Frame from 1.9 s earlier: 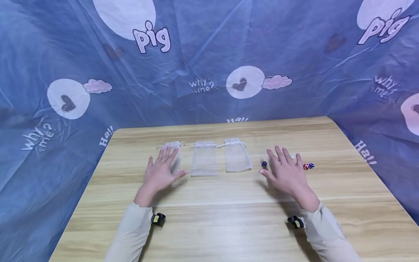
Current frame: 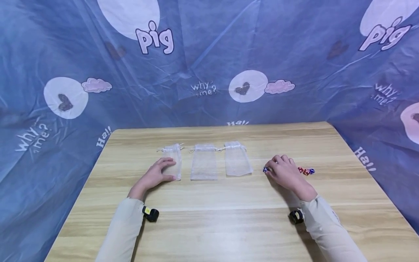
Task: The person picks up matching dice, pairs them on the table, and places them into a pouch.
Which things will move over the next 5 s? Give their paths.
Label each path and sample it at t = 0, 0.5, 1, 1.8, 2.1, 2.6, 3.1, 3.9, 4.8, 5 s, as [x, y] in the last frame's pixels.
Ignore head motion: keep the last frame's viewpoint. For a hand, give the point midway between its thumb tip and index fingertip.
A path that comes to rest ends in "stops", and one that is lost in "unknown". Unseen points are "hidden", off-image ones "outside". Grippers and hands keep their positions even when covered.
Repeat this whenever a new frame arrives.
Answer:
blue die: [266, 170] [249, 174] [223, 189] [214, 201] stops
right hand: [272, 171] [254, 176] [228, 192] [227, 195] [250, 180] [286, 168] [312, 170] [319, 174] [319, 172] [319, 171]

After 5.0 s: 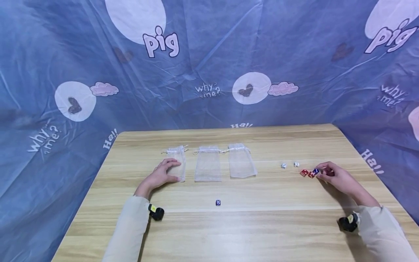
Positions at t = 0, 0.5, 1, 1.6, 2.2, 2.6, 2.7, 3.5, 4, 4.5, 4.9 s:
blue die: [316, 172] [315, 172] [317, 171] [274, 181] [242, 197] [233, 202] [231, 202] [226, 202] stops
left hand: [184, 172] [184, 172] [184, 172] [184, 172] [184, 172] [184, 172] [184, 172] [184, 172] [182, 170] [170, 164] [167, 167]
right hand: [324, 173] [322, 173] [325, 173] [281, 184] [248, 201] [238, 207] [237, 207] [231, 206] [233, 195] [211, 171] [195, 165]

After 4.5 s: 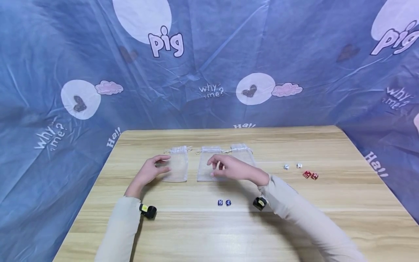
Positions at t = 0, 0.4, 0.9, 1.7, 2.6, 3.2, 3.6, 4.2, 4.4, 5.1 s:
sheer white drawstring pouch: [177, 164] [177, 164] [177, 164] [177, 165] [179, 168] [182, 175] [184, 179] stops
left hand: [173, 163] [170, 166] [172, 168] [172, 171] [173, 171] [172, 164] [177, 172] [177, 177] [178, 178] [184, 177]
right hand: [213, 171] [198, 164] [191, 165] [188, 166] [190, 163] [192, 168] [193, 170] [197, 170] [200, 170] [197, 177]

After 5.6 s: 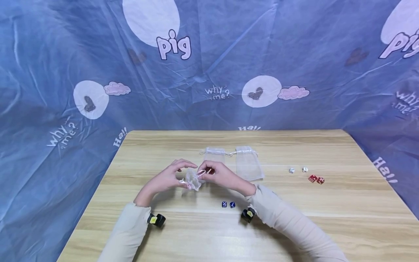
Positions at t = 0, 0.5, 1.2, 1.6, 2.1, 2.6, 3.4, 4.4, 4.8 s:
blue die: [232, 205] [232, 205] [232, 205] [232, 205] [232, 205] [233, 203] [208, 177] hidden hidden
right hand: [202, 178] [206, 174] [214, 177] [232, 198] [236, 206] [238, 206] [213, 180] [202, 178] [218, 191]

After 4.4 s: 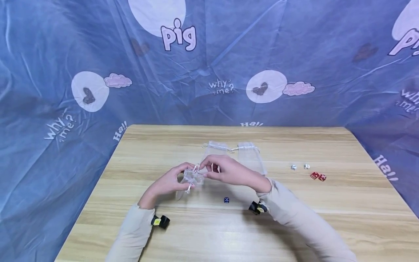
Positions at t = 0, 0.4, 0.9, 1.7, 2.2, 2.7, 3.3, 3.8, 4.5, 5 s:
blue die: [227, 199] [227, 199] [227, 199] [227, 199] [217, 183] [197, 182] [192, 184] hidden hidden hidden
right hand: [206, 174] [222, 188] [233, 203] [232, 203] [221, 188] [201, 185] [195, 180] [201, 175] [197, 178] [198, 179]

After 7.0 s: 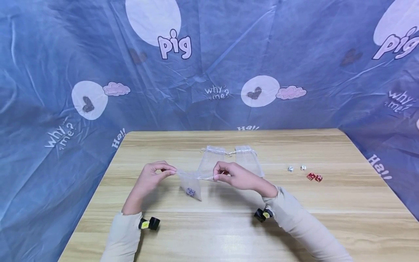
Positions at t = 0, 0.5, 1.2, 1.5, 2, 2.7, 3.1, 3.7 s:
sheer white drawstring pouch: [191, 185] [195, 182] [196, 183] [200, 183] [210, 185] [213, 187] [213, 187] [208, 183]
left hand: [178, 173] [173, 171] [171, 171] [177, 176] [200, 175] [219, 180] [219, 181] [213, 180]
right hand: [218, 180] [230, 179] [235, 182] [234, 185] [234, 187] [239, 195] [238, 196] [224, 191]

